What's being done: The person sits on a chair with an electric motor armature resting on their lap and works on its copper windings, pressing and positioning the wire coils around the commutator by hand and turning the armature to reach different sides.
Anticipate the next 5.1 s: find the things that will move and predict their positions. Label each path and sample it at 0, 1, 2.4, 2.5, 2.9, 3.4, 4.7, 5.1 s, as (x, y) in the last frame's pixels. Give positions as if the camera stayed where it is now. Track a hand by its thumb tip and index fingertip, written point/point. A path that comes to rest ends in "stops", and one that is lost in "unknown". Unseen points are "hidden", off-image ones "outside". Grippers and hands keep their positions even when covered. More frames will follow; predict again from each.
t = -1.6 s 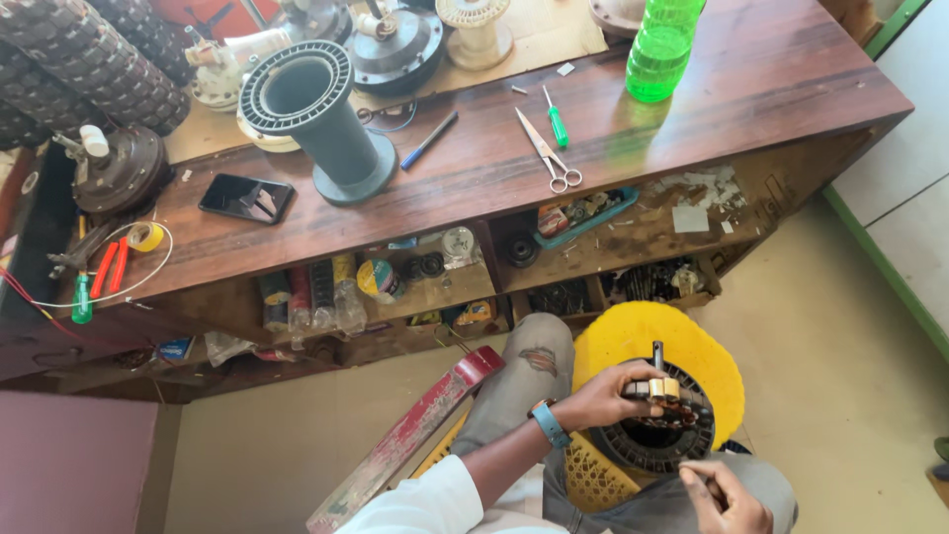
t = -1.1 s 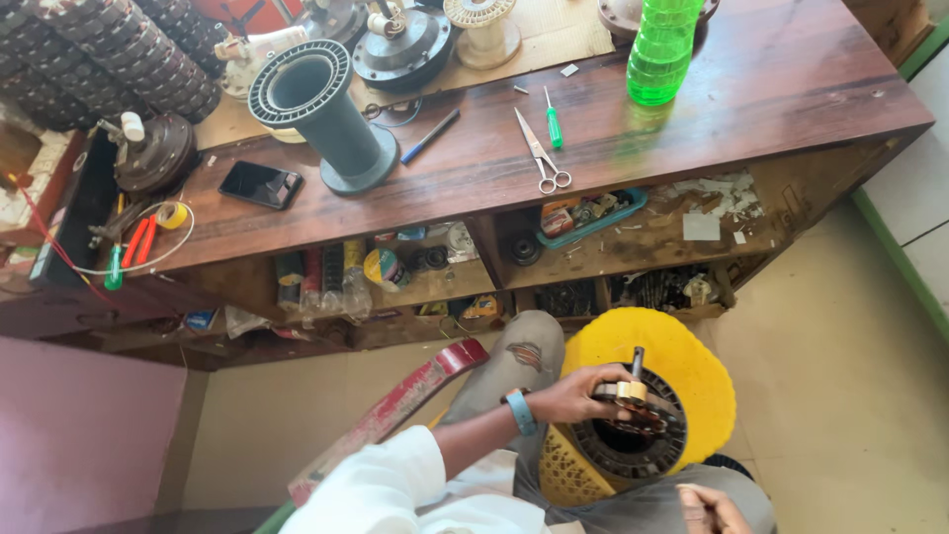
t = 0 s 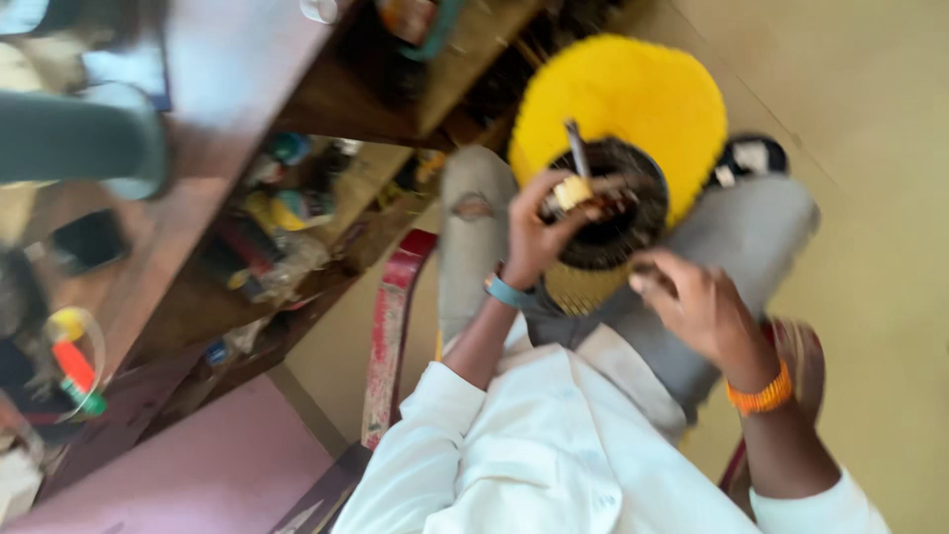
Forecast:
motor armature with copper windings and shaft: (584, 197) (641, 181) (645, 178) (634, 184) (638, 181) (651, 170) (639, 182) (647, 173)
left hand: (593, 211)/(573, 184) (638, 195)/(620, 163) (615, 157)/(634, 140) (610, 161)/(629, 147) (611, 166)/(631, 151) (656, 192)/(639, 154) (615, 147)/(636, 137) (641, 182)/(635, 143)
right hand: (639, 281)/(640, 261) (666, 147)/(674, 142) (606, 138)/(631, 120) (597, 163)/(625, 146) (641, 185)/(659, 177) (759, 213)/(772, 220) (624, 166)/(643, 158) (658, 227)/(668, 229)

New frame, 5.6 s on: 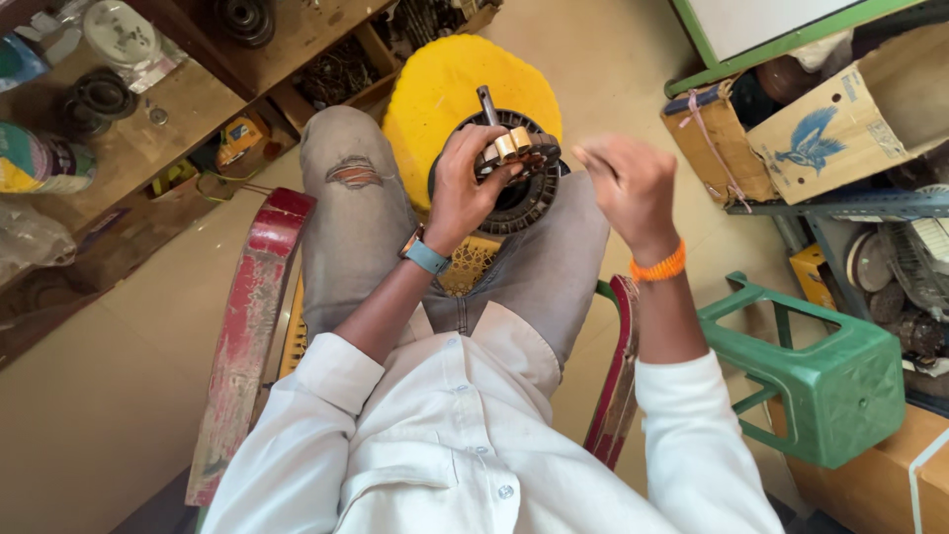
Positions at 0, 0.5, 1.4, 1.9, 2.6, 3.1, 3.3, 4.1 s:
left hand: (517, 168)/(502, 135) (519, 170)/(509, 137) (498, 130)/(506, 126) (490, 125)/(508, 128) (524, 167)/(511, 135) (524, 166)/(506, 122) (467, 116)/(476, 88) (499, 148)/(501, 119)
right hand: (584, 152)/(590, 152) (512, 92)/(525, 88) (529, 138)/(538, 139) (523, 128)/(537, 134) (609, 160)/(611, 166) (521, 85)/(537, 84) (500, 102)/(504, 93) (534, 199)/(534, 203)

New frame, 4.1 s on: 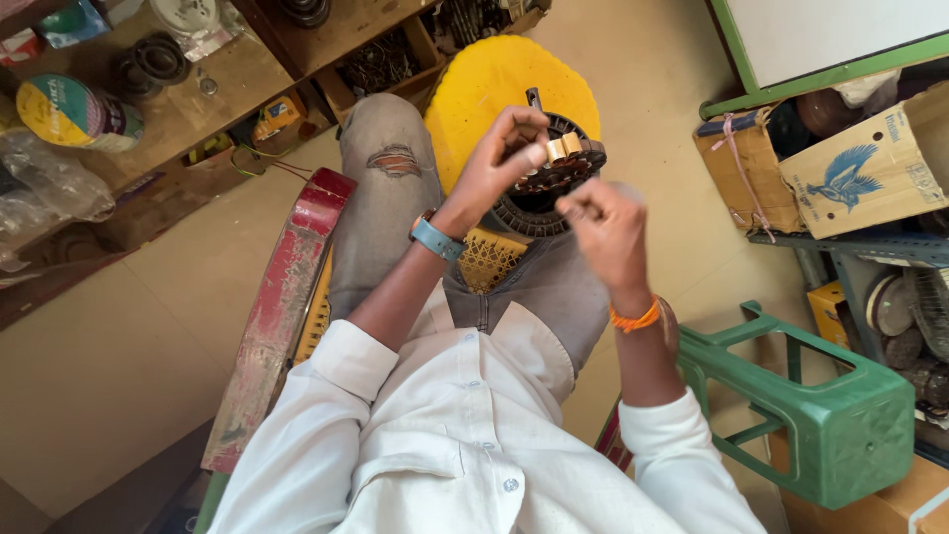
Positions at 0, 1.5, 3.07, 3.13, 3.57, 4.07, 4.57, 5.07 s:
motor armature with copper windings and shaft: (560, 159) (558, 163) (533, 143) (535, 138) (530, 145) (525, 139) stops
left hand: (542, 151)/(546, 123) (516, 108)/(531, 107) (546, 152)/(535, 112) (544, 152)/(533, 106) (534, 150)/(523, 127) (538, 141)/(527, 114) (531, 145)/(518, 122) (527, 148)/(510, 119)
right hand: (568, 205)/(568, 209) (548, 107)/(558, 101) (658, 246)/(651, 239) (620, 229)/(613, 220) (527, 246)/(523, 238) (488, 260)/(481, 245) (506, 287)/(498, 263) (496, 297)/(487, 268)

